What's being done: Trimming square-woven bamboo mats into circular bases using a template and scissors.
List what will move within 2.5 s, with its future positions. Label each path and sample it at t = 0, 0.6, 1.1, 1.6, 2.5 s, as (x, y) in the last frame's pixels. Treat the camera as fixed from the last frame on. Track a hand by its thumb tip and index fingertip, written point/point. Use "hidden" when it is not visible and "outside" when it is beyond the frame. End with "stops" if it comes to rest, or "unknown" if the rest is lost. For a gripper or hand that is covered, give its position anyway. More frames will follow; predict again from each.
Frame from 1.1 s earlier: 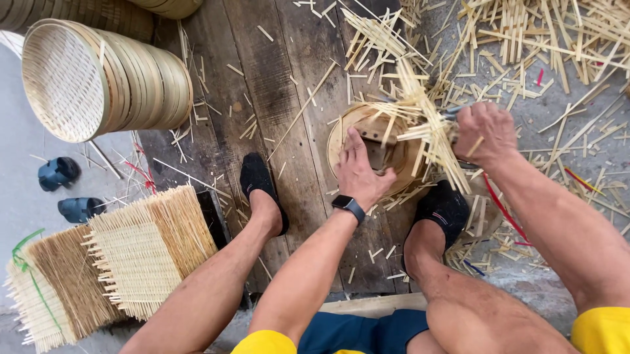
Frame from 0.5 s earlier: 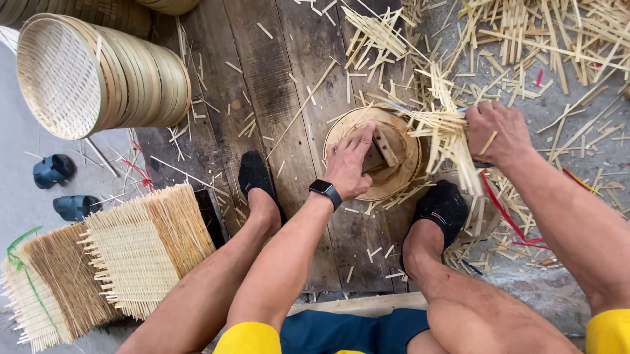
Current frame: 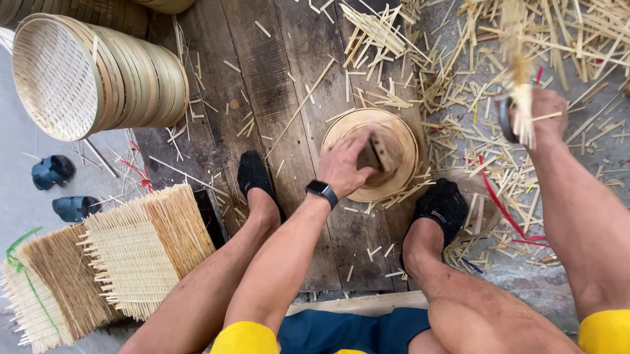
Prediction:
large metal scissors: (509, 106) (546, 104) stops
round wooden template with handle: (370, 155) (390, 171) (384, 168) (386, 172) (401, 152)
round woven bamboo base: (372, 155) (392, 169) (386, 166) (388, 171) (394, 137)
bunch of bamboo mat offcuts: (518, 69) (548, 79) stops
left hand: (372, 171)/(366, 125) (389, 119)/(384, 125) (349, 124)/(346, 127) (340, 163)/(337, 162) (352, 179)/(347, 159)
right hand: (495, 108)/(514, 103) (426, 155)/(435, 146) (425, 165)/(438, 158) (425, 172)/(433, 164) (416, 162)/(424, 141)

